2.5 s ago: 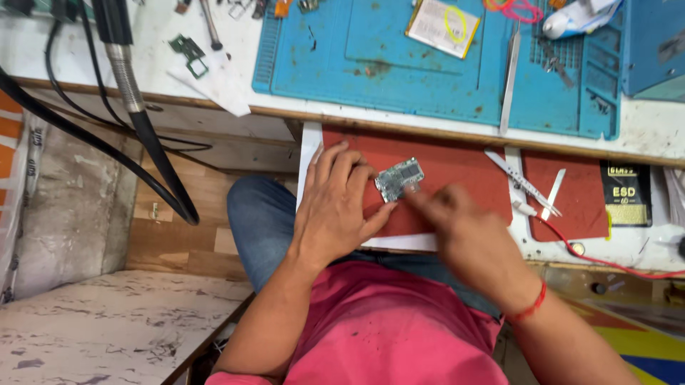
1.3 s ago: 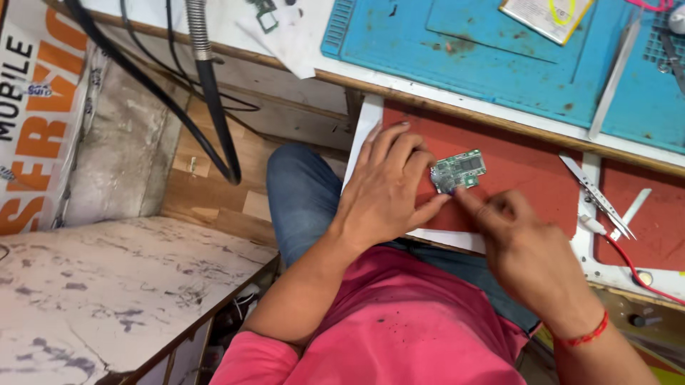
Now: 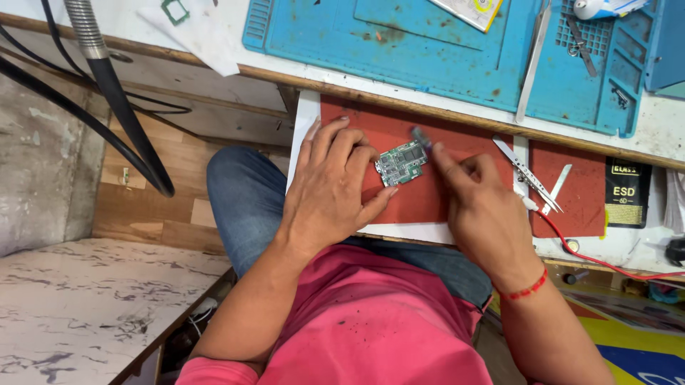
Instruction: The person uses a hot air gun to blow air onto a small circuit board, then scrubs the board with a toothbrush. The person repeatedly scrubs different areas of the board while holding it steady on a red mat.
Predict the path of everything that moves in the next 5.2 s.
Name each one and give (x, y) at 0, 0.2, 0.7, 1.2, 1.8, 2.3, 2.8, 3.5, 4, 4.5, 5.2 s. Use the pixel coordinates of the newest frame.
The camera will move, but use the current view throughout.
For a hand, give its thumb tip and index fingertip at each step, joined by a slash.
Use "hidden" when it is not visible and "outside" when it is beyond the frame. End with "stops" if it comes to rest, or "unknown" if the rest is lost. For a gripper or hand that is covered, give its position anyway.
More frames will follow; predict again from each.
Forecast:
purple toothbrush: (423, 140) (408, 163) (416, 152) (424, 141) (405, 182) (393, 178) (392, 179) (404, 171) (407, 168) (417, 156) (418, 152)
right hand: (453, 198)/(427, 158) (452, 202)/(422, 163) (456, 200)/(430, 163) (452, 200)/(429, 163) (451, 215)/(420, 175) (448, 216)/(417, 180) (446, 213)/(415, 176) (443, 211)/(416, 174) (443, 212)/(417, 174) (452, 205)/(428, 163) (455, 207)/(431, 168)

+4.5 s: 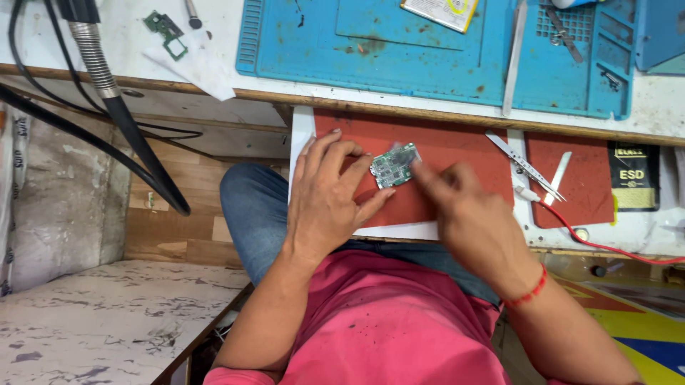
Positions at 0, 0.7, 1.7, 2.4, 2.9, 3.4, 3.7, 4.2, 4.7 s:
purple toothbrush: (406, 156) (407, 152) (412, 139) (395, 166) (399, 157) (409, 153) (408, 152) (404, 147) (406, 145)

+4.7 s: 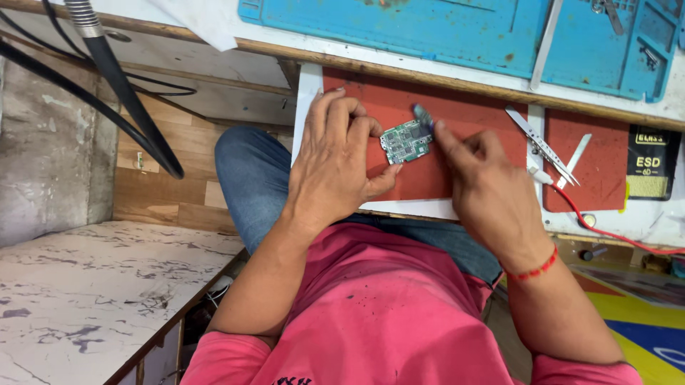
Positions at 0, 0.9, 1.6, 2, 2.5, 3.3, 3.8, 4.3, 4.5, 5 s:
purple toothbrush: (424, 118) (416, 139) (402, 148) (414, 135) (406, 155) (425, 142) (433, 142) (412, 157) (433, 129) (418, 135)
left hand: (395, 168)/(373, 130) (396, 168)/(375, 130) (397, 166)/(377, 123) (401, 168)/(383, 131) (398, 168)/(384, 136) (397, 167)/(383, 137) (395, 166)/(383, 136) (398, 182)/(375, 141) (396, 181)/(373, 144) (393, 179)/(367, 146)
right hand: (455, 172)/(431, 134) (456, 179)/(429, 140) (457, 185)/(421, 145) (453, 185)/(424, 150) (456, 184)/(426, 152) (468, 181)/(441, 151) (484, 186)/(448, 155) (457, 199)/(429, 158) (465, 195)/(438, 148) (449, 199)/(426, 155)

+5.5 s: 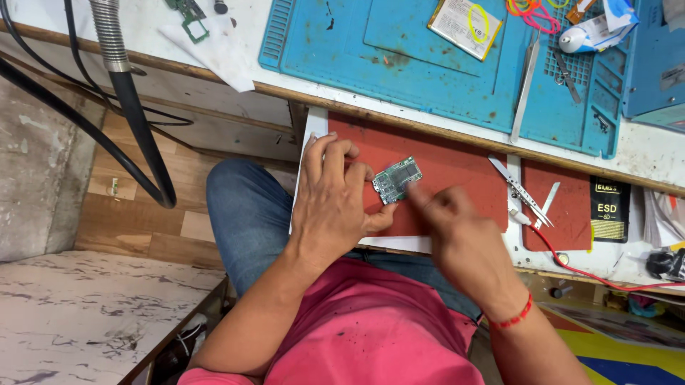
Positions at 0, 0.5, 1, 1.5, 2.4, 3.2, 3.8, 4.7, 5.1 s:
purple toothbrush: (400, 180) (396, 183) (389, 185) (391, 183) (410, 155) (399, 184) (389, 194) (403, 174) (408, 167)
left hand: (388, 204)/(366, 177) (385, 198)/(369, 172) (383, 201)/(370, 172) (383, 200)/(371, 172) (382, 197)/(372, 170) (387, 210)/(377, 175) (387, 216)/(376, 181) (388, 199)/(378, 166) (390, 197)/(374, 167)
right hand: (434, 223)/(411, 185) (431, 218)/(410, 184) (428, 217)/(408, 180) (430, 218)/(410, 183) (442, 213)/(416, 176) (446, 233)/(411, 189) (440, 231)/(411, 190) (435, 211)/(415, 176) (441, 214)/(418, 179)

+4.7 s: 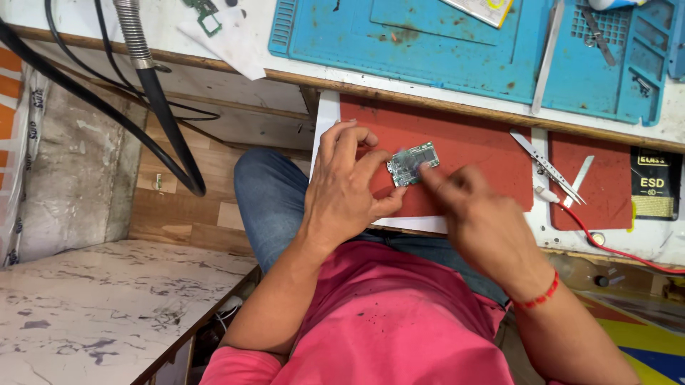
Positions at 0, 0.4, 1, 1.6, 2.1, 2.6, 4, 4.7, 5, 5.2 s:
purple toothbrush: (413, 163) (418, 155) (410, 164) (416, 162) (419, 158) (419, 159) (419, 162) (428, 155) (419, 153) (416, 144)
right hand: (447, 199)/(426, 164) (454, 203)/(429, 167) (435, 213)/(417, 171) (453, 205)/(433, 168) (456, 202)/(435, 163) (457, 201)/(434, 164) (452, 202)/(428, 170) (463, 204)/(438, 167) (459, 207)/(435, 168) (457, 198)/(431, 160)

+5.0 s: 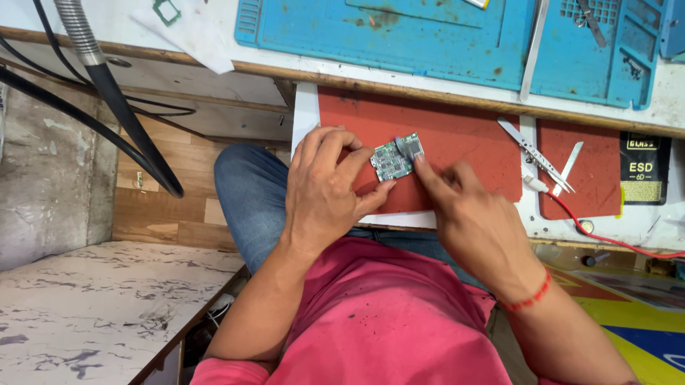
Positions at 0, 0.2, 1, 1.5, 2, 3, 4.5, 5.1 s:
purple toothbrush: (405, 149) (401, 139) (409, 141) (414, 143) (410, 135) (416, 137) (410, 144) (401, 164)
right hand: (447, 203)/(421, 164) (444, 193)/(417, 155) (449, 199)/(421, 162) (452, 201)/(419, 162) (445, 196)/(416, 157) (451, 198)/(421, 159) (448, 197)/(422, 161) (436, 200)/(409, 171)

